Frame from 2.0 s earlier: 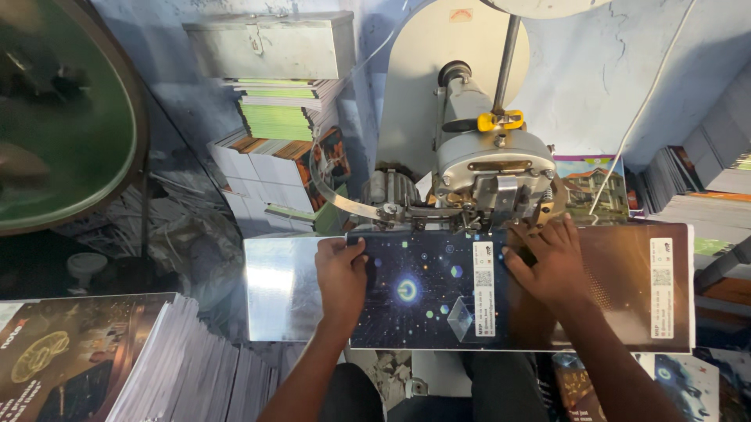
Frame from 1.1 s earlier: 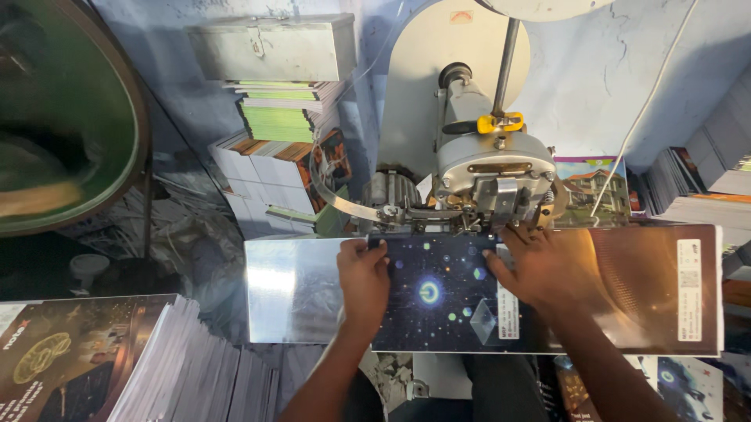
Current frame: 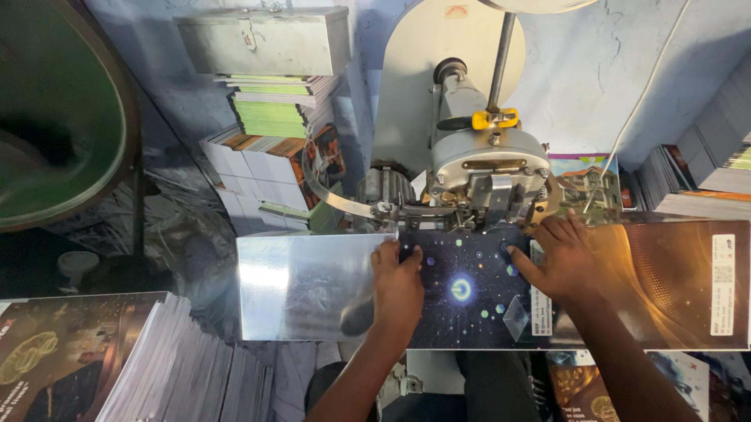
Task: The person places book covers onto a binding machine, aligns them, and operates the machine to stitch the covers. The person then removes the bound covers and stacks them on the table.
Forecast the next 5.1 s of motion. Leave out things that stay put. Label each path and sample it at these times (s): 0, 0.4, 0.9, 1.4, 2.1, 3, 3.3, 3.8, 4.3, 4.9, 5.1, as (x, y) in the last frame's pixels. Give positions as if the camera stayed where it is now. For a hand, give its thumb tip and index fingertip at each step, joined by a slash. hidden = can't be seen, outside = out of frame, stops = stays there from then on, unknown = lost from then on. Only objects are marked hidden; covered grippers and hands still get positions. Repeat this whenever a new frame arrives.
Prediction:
blue and brown double-cover book block: (571, 286) (599, 285) (621, 285) (631, 282) (640, 282) (745, 354) outside outside outside stops
left hand: (415, 266)/(420, 251) (432, 272)/(437, 253) (448, 282)/(454, 256) (456, 286)/(461, 256) (463, 284)/(465, 257) (490, 285)/(480, 253) (494, 288)/(483, 255) (495, 288)/(483, 254) (494, 292)/(483, 253) (489, 293)/(478, 255) (481, 296)/(476, 261)
right hand: (513, 252)/(529, 228) (497, 258)/(501, 224) (516, 257)/(518, 224) (523, 255)/(528, 226) (616, 271)/(593, 219) outside outside outside (635, 365)/(639, 343) (579, 294)/(584, 266) (535, 292)/(537, 268)

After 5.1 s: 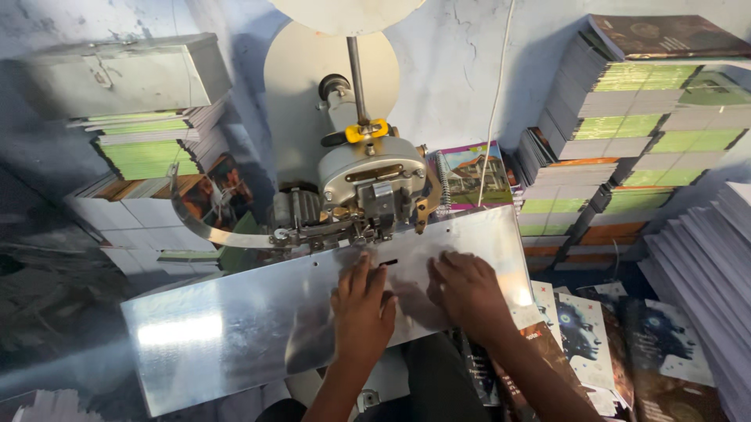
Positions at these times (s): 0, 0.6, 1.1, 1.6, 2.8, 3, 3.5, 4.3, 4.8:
left hand: (393, 302)/(382, 269) (358, 303)/(349, 267) (327, 316)/(316, 280) (260, 344)/(243, 309) outside outside outside outside outside
right hand: (437, 286)/(434, 263) (371, 284)/(360, 261) (346, 287)/(336, 264) (316, 313)/(298, 287) (307, 314)/(291, 288) (307, 314)/(290, 288) (311, 313)/(292, 287) (306, 316)/(292, 287) (305, 316)/(291, 287)

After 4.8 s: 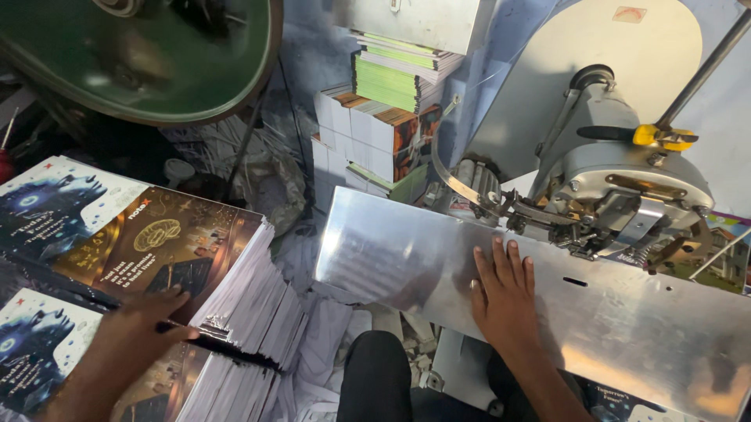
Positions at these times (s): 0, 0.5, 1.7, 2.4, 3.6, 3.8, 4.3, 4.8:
blue and brown double-cover book block: (111, 232) (114, 229) (183, 261) (273, 278) (303, 279) stops
left hand: (198, 331)/(183, 295) (170, 311)/(176, 284) (306, 350)/(295, 326) (320, 256)/(315, 209) (341, 255)/(334, 223) (339, 253)/(330, 226) (335, 255)/(328, 224) (237, 222)/(212, 216)
right hand: (475, 284)/(478, 251) (474, 287)/(481, 253) (330, 286)/(325, 280) (429, 294)/(421, 277) (456, 292)/(453, 274) (460, 302)/(469, 272) (453, 341)/(441, 341) (458, 337)/(446, 337)

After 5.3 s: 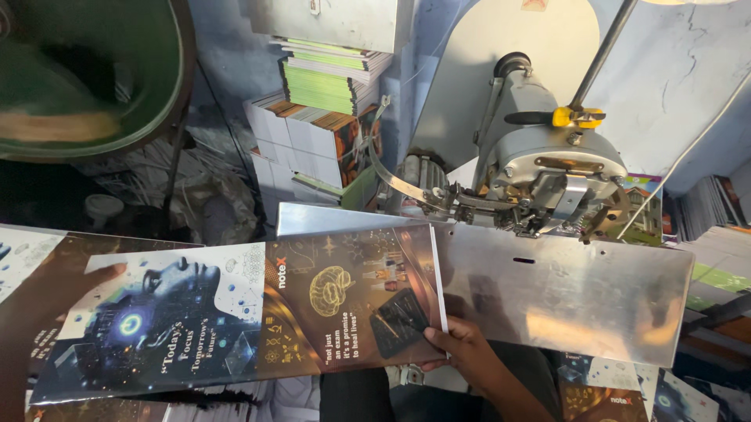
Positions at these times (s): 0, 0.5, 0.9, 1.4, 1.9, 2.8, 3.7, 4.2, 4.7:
blue and brown double-cover book block: (263, 311) (264, 308) (261, 291) (234, 266) (214, 274) (199, 208) (294, 249) (335, 259) (371, 261)
left hand: (115, 275)/(110, 257) (86, 326)/(82, 353) (55, 298)/(72, 318) (20, 273)/(19, 254) outside outside (172, 169)/(172, 164) (218, 189)/(222, 178) (251, 194)/(255, 182)
right hand: (431, 331)/(420, 331) (432, 322)/(422, 319) (452, 301)/(441, 303) (473, 268)/(453, 271) (456, 283)/(440, 277) (391, 237)/(378, 226) (447, 238)/(446, 244) (490, 245)/(494, 257) (526, 245)/(535, 265)

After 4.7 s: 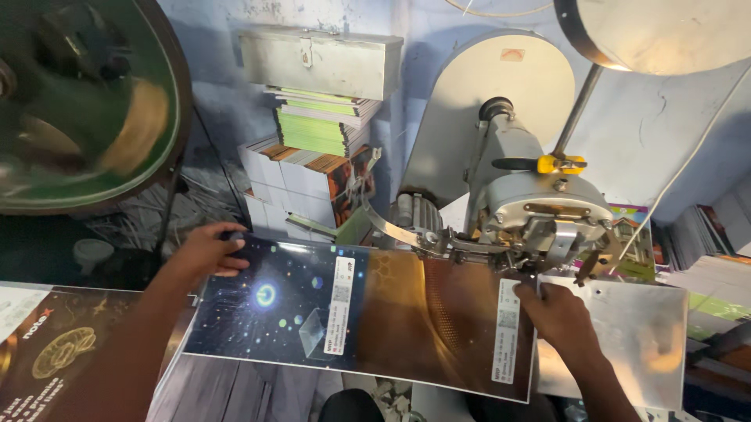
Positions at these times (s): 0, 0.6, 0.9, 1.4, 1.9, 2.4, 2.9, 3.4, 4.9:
blue and brown double-cover book block: (363, 309) (380, 312) (383, 314) (384, 315) (418, 321) (437, 324) (446, 327) (468, 330) (542, 339)
left hand: (240, 244)/(244, 231) (257, 249)/(259, 235) (260, 250)/(262, 236) (259, 253)/(253, 238) (291, 258)/(283, 243) (307, 261)/(297, 244) (317, 263)/(306, 245) (336, 267)/(325, 250) (399, 284)/(390, 263)
right hand: (518, 288)/(528, 307) (537, 306)/(550, 269) (540, 311)/(548, 269) (541, 312)/(549, 269) (580, 318)/(590, 277) (598, 319)/(606, 273) (584, 300)/(606, 273) (534, 300)/(541, 273) (543, 298)/(546, 271)

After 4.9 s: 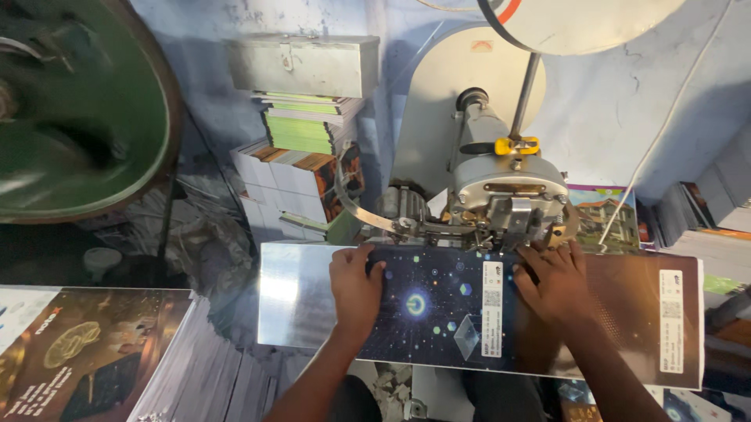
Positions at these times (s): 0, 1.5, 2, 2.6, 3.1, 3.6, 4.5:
blue and brown double-cover book block: (516, 309) (574, 314) (581, 314) (631, 316) (644, 319) (651, 319) (655, 319)
left hand: (380, 266)/(371, 246) (430, 272)/(430, 264) (435, 275)/(435, 263) (471, 289)/(471, 265) (483, 296)/(479, 273) (489, 301)/(484, 279) (492, 306)/(490, 280)
right hand: (518, 271)/(522, 246) (527, 271)/(538, 248) (533, 271)/(540, 248) (517, 270)/(524, 247) (532, 273)/(539, 254) (537, 273)/(547, 263) (636, 305)/(610, 249)

